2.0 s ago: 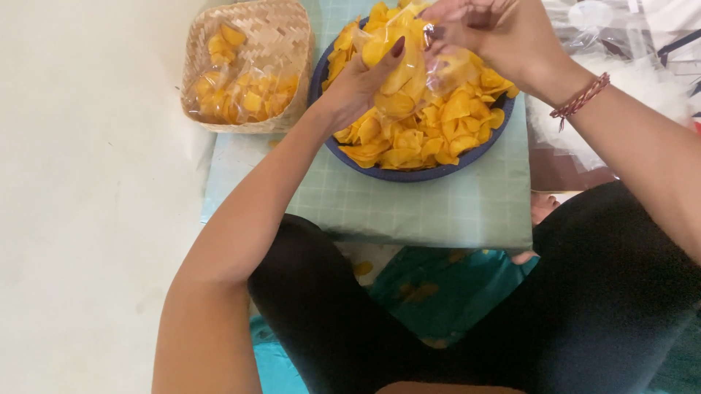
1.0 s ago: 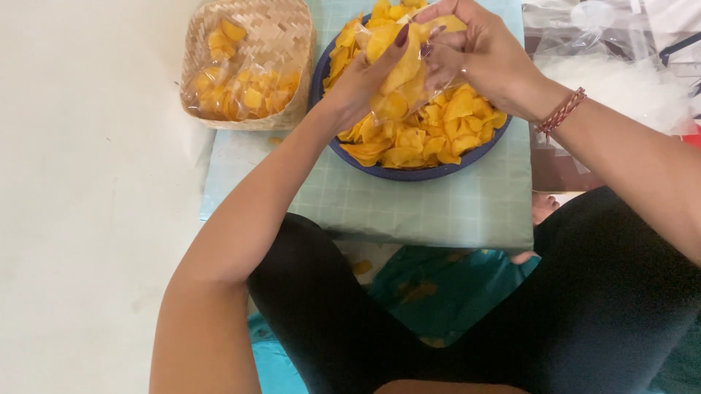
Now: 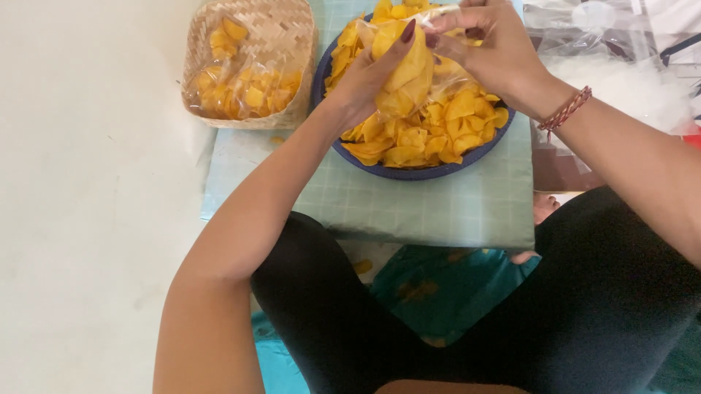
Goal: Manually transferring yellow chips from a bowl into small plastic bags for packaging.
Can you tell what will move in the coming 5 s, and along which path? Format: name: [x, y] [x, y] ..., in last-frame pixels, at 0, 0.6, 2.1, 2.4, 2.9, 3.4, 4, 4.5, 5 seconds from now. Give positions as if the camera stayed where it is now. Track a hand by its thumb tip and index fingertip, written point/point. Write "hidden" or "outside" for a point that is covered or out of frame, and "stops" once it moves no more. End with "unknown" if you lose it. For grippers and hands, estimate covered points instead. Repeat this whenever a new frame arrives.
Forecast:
clear plastic bag of yellow chips: [411, 62] [416, 64] [424, 66] [428, 63] [420, 62] [424, 68] [427, 71] [424, 70] [424, 65]
left hand: [409, 34]/[426, 29] [411, 27]/[435, 33] [421, 35]/[435, 42] [423, 38]/[438, 41] [422, 39]/[435, 42] [424, 48]/[436, 45] [429, 52]/[434, 57] [425, 52]/[433, 61] [422, 47]/[431, 53]
right hand: [423, 36]/[423, 31] [432, 43]/[434, 38] [429, 83]/[420, 66] [429, 76]/[438, 66] [423, 78]/[441, 57] [427, 83]/[451, 80] [443, 86]/[426, 87] [438, 90]/[423, 94] [433, 79]/[427, 75]

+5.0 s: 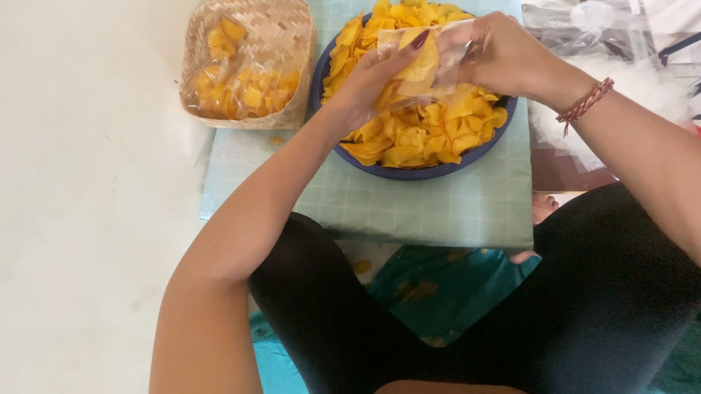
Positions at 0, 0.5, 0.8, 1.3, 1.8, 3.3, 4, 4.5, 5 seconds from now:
clear plastic bag of yellow chips: [422, 65] [420, 62] [416, 60] [420, 63] [423, 63] [420, 61] [407, 38] [420, 41] [434, 65]
left hand: [420, 47]/[429, 53] [421, 45]/[433, 43] [417, 39]/[426, 52] [422, 42]/[433, 43] [423, 42]/[434, 52] [429, 45]/[438, 43] [391, 21]/[399, 11] [397, 29]/[408, 16] [425, 78]/[435, 47]
right hand: [431, 79]/[425, 75] [442, 73]/[432, 70] [435, 76]/[415, 64] [430, 91]/[424, 81] [420, 82]/[424, 75] [427, 77]/[433, 67] [433, 48]/[440, 55] [463, 13]/outside [464, 17]/[474, 3]

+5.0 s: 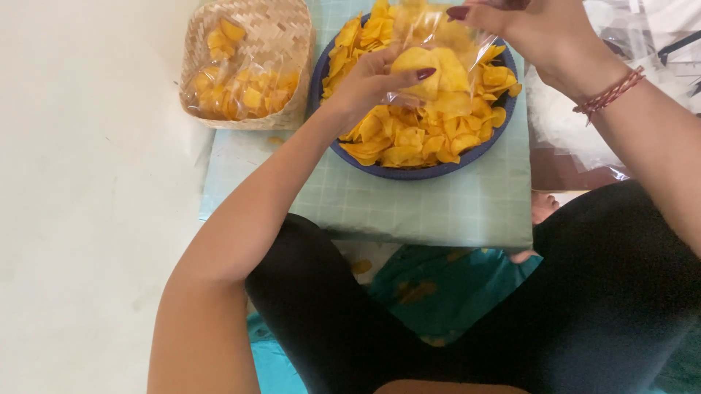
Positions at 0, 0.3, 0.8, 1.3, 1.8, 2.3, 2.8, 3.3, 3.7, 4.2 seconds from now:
clear plastic bag of yellow chips: [433, 63] [432, 63] [436, 68] [435, 73] [434, 78] [433, 78] [434, 80] [436, 66] [432, 54] [425, 56]
left hand: [424, 76]/[434, 46] [428, 72]/[435, 55] [428, 68]/[437, 59] [432, 76]/[441, 73] [428, 80]/[441, 69] [427, 77]/[443, 65] [424, 79]/[433, 52] [427, 45]/[434, 39] [407, 28]/[419, 25] [393, 23]/[423, 27]
right hand: [462, 16]/[472, 1] [453, 24]/[466, 5] [456, 36]/[448, 31] [455, 33]/[452, 29] [447, 41]/[441, 42] [456, 36]/[452, 43] [459, 12]/[486, 10] [435, 33]/[438, 45] [462, 17]/[469, 20] [458, 31]/[466, 34]

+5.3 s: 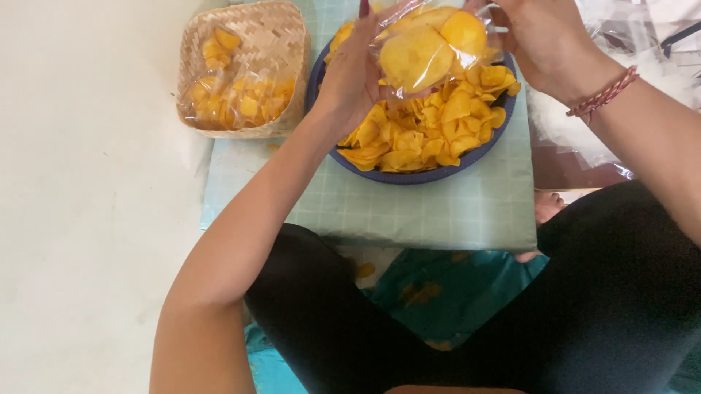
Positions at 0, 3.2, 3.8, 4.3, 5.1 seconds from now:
clear plastic bag of yellow chips: [434, 47] [427, 22] [418, 27] [412, 30] [260, 11]
left hand: [373, 15]/[407, 1] [378, 27]/[391, 2] [381, 30]/outside [412, 43]/[424, 27] [185, 17]/[179, 2]
right hand: [465, 4]/[479, 14] [461, 34]/outside [459, 39]/[465, 16] [440, 52]/[431, 44] [470, 65]/[457, 38]

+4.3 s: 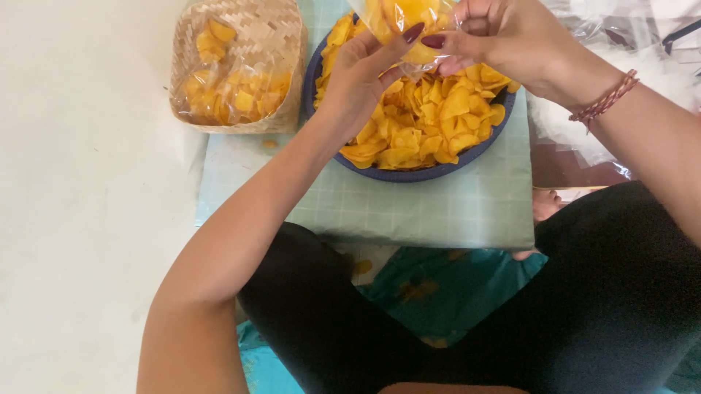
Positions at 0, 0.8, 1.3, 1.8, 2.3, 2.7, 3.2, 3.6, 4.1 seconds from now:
clear plastic bag of yellow chips: [410, 24] [257, 4] outside [234, 52] [233, 46] [233, 40] [234, 40] [235, 41] [239, 30]
left hand: [409, 37]/[422, 21] [177, 9]/outside [203, 18]/[197, 17] [234, 64]/[226, 60] [224, 46]/[214, 31] [233, 61]/[231, 68] [233, 59]/[239, 53] [237, 57]/[236, 57] [236, 32]/[225, 10]
right hand: [438, 48]/[429, 39] [469, 60]/[455, 33] [463, 40]/[447, 24] [479, 10]/[469, 6] outside [602, 83]/[597, 67] [555, 122]/[565, 74] [573, 116]/[577, 89] outside

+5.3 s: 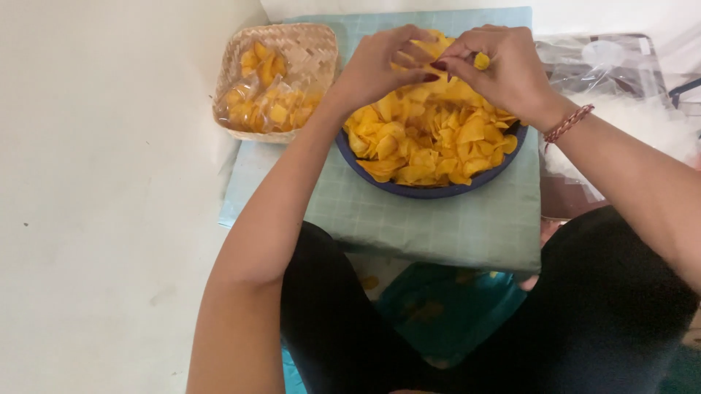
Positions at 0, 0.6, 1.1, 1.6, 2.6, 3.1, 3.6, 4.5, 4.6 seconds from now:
empty clear plastic bag: [429, 88] [429, 95] [423, 101] [429, 94] [435, 87] [415, 90] [414, 92] [422, 87] [420, 86]
left hand: [435, 76]/[432, 45] [440, 28]/outside [426, 47]/[428, 22] [425, 31]/[428, 55] [420, 30]/[440, 66] [452, 42]/[421, 81] [453, 64]/[470, 66] [437, 52]/[437, 65] [435, 60]/[412, 88]
right hand: [440, 62]/[442, 61] [454, 26]/[458, 46] [450, 38]/[464, 45] [446, 42]/[453, 32] [446, 63]/[453, 67] [435, 71]/[440, 85] [430, 72]/[433, 90] [433, 86]/[433, 96] [432, 94]/[436, 102]

